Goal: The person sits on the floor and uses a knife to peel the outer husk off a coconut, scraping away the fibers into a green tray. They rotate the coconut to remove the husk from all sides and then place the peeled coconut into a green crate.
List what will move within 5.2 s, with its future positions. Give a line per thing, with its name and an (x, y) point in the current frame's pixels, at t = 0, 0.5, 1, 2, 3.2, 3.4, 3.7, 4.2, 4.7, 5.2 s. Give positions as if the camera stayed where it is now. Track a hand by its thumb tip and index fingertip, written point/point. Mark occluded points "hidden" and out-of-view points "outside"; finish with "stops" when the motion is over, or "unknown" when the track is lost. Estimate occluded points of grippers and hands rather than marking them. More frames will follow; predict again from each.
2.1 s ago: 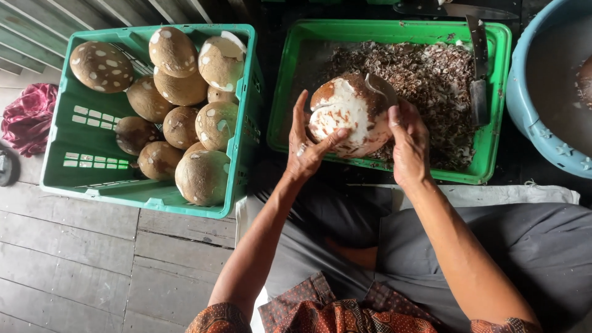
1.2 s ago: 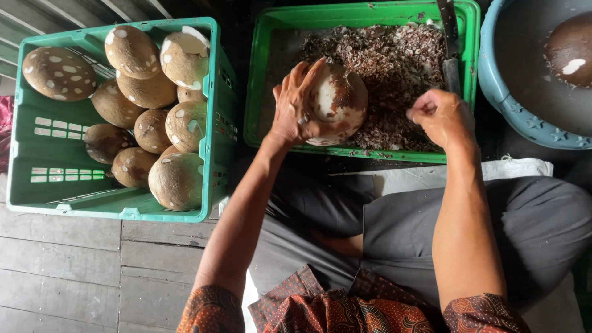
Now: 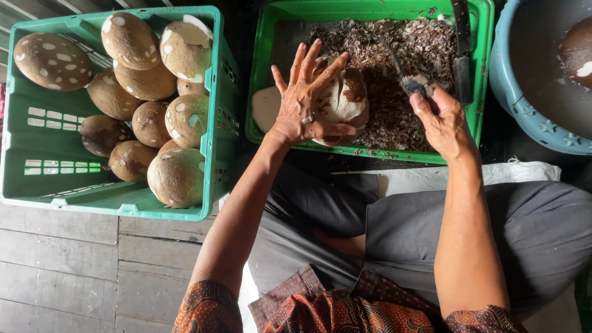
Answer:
partly peeled coconut: (339, 102) (332, 109) (328, 108) (334, 104) (335, 109) (337, 106) (334, 105) (335, 106) (340, 108) (340, 105)
small dark peeling knife: (407, 78) (366, 86) (329, 90) (342, 76) (327, 92) (349, 84) (336, 81) (343, 73) (364, 87) (370, 68)
left hand: (355, 137)/(343, 56) (350, 136)/(351, 62) (354, 112)/(353, 66) (358, 121)/(350, 73) (352, 113)/(348, 73) (352, 133)/(342, 78) (357, 113)/(347, 66) (356, 118)/(330, 91) (356, 133)/(345, 71) (353, 129)/(349, 68)
right hand: (415, 95)/(408, 90) (373, 105)/(370, 83) (341, 96)/(346, 90) (349, 78)/(353, 77) (338, 96)/(335, 86) (349, 86)/(347, 84) (346, 88)/(346, 82) (347, 79)/(349, 76) (369, 93)/(365, 90) (365, 74)/(374, 70)

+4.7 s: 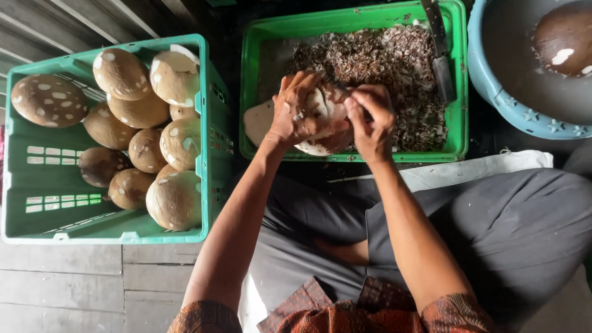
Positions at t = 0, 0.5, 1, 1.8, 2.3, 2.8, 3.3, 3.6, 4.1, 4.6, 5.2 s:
small dark peeling knife: (346, 93) (351, 74) (305, 102) (346, 91) (305, 96) (309, 87) (302, 92) (291, 114) (308, 77) (303, 88) (322, 68)
left hand: (343, 137)/(326, 79) (340, 133)/(330, 76) (337, 114)/(330, 78) (348, 123)/(284, 60) (339, 126)/(314, 68) (341, 117)/(310, 66) (338, 107)/(311, 66) (332, 111)/(310, 69) (345, 116)/(328, 96) (340, 123)/(317, 73) (341, 130)/(317, 72)
right hand: (352, 98)/(348, 95) (347, 81)/(355, 75) (320, 104)/(314, 95) (352, 99)/(347, 98) (320, 96)/(319, 93) (319, 88)/(321, 89) (313, 92)/(310, 85) (305, 108)/(297, 103) (316, 80)/(315, 73) (318, 88)/(312, 85) (332, 70)/(332, 67)

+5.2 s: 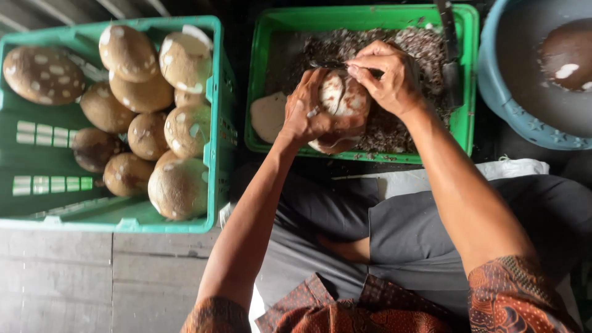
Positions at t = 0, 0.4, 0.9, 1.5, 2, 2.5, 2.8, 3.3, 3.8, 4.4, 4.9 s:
small dark peeling knife: (340, 66) (364, 89) (330, 99) (338, 75) (319, 97) (318, 88) (320, 93) (322, 100) (338, 96) (356, 79) (336, 77)
left hand: (353, 129)/(332, 70) (355, 132)/(340, 61) (356, 122)/(340, 67) (356, 121)/(339, 79) (350, 113)/(338, 66) (356, 116)/(339, 66) (357, 120)/(338, 71) (356, 128)/(339, 69) (359, 127)/(338, 68) (361, 128)/(343, 74) (360, 123)/(337, 88)
right hand: (351, 68)/(350, 66) (369, 95)/(369, 95) (343, 101)/(334, 91) (348, 81)/(347, 80) (333, 99)/(325, 89) (338, 86)/(329, 81) (333, 92)/(331, 89) (334, 103)/(330, 96) (349, 104)/(349, 104) (357, 80)/(358, 80) (347, 82)/(347, 81)

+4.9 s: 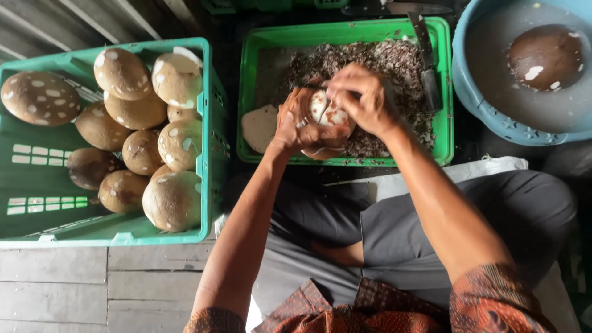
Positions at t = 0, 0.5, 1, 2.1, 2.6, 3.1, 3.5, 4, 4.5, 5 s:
small dark peeling knife: (318, 88) (323, 87) (306, 96) (299, 112) (304, 93) (301, 107) (338, 90) (348, 100) (362, 102) (356, 106)
left hand: (344, 129)/(321, 98) (339, 139)/(316, 90) (344, 133)/(317, 79) (340, 133)/(315, 81) (347, 137)/(312, 96) (347, 146)/(316, 90) (352, 139)/(316, 86) (353, 133)/(313, 91) (343, 101)/(302, 96) (349, 157)/(323, 79)
right hand: (328, 92)/(328, 91) (330, 96)/(328, 95) (324, 99)/(325, 103) (318, 107)/(313, 109) (314, 88)/(316, 86) (318, 105)/(320, 107) (345, 97)/(342, 102) (351, 104)/(350, 101) (366, 113)/(360, 110) (359, 114)/(358, 110)

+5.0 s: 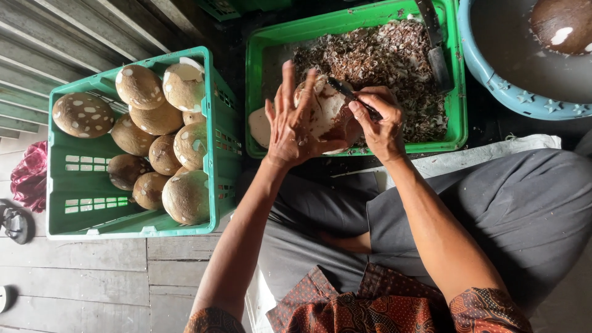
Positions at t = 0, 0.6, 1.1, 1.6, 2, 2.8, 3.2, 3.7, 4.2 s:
small dark peeling knife: (350, 95) (355, 87) (325, 85) (330, 87) (319, 97) (321, 77) (307, 102) (373, 65) (327, 70)
left hand: (348, 147)/(312, 72) (353, 138)/(320, 67) (356, 122)/(323, 85) (359, 122)/(321, 75) (353, 127)/(317, 77) (360, 122)/(324, 88) (341, 120)/(317, 76) (353, 138)/(328, 76) (353, 115)/(323, 72)
right hand: (352, 103)/(352, 99) (361, 94)/(359, 93) (337, 89)/(340, 83) (339, 92)/(338, 85) (334, 97)/(335, 94) (331, 80)/(336, 75) (319, 100)/(318, 97) (373, 73)/(367, 74) (334, 73)/(336, 71)

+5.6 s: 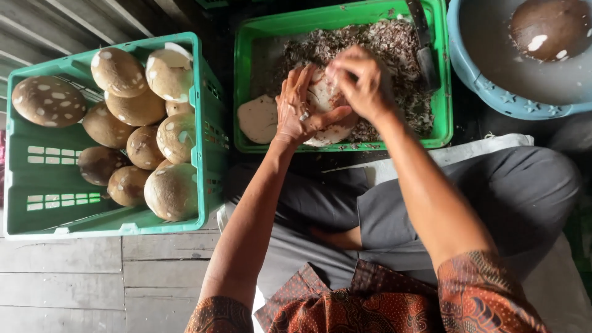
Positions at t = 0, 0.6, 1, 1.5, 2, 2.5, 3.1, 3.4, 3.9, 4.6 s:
small dark peeling knife: (324, 65) (354, 63) (361, 67) (354, 70) (300, 88) (299, 87) (351, 68) (310, 85) (307, 66) (318, 66)
left hand: (347, 110)/(315, 66) (347, 118)/(304, 55) (340, 137)/(317, 63) (335, 124)/(308, 58) (327, 97)/(312, 60) (343, 107)/(307, 60) (344, 122)/(310, 52) (343, 115)/(310, 60) (344, 112)/(311, 80) (351, 108)/(314, 76)
right hand: (329, 68)/(332, 72) (356, 63)/(349, 71) (364, 80)/(361, 79) (356, 81)/(356, 83) (312, 87)/(314, 83) (312, 85)/(316, 83) (357, 76)/(358, 77) (331, 85)/(328, 89) (319, 70)/(321, 65) (323, 71)/(327, 65)

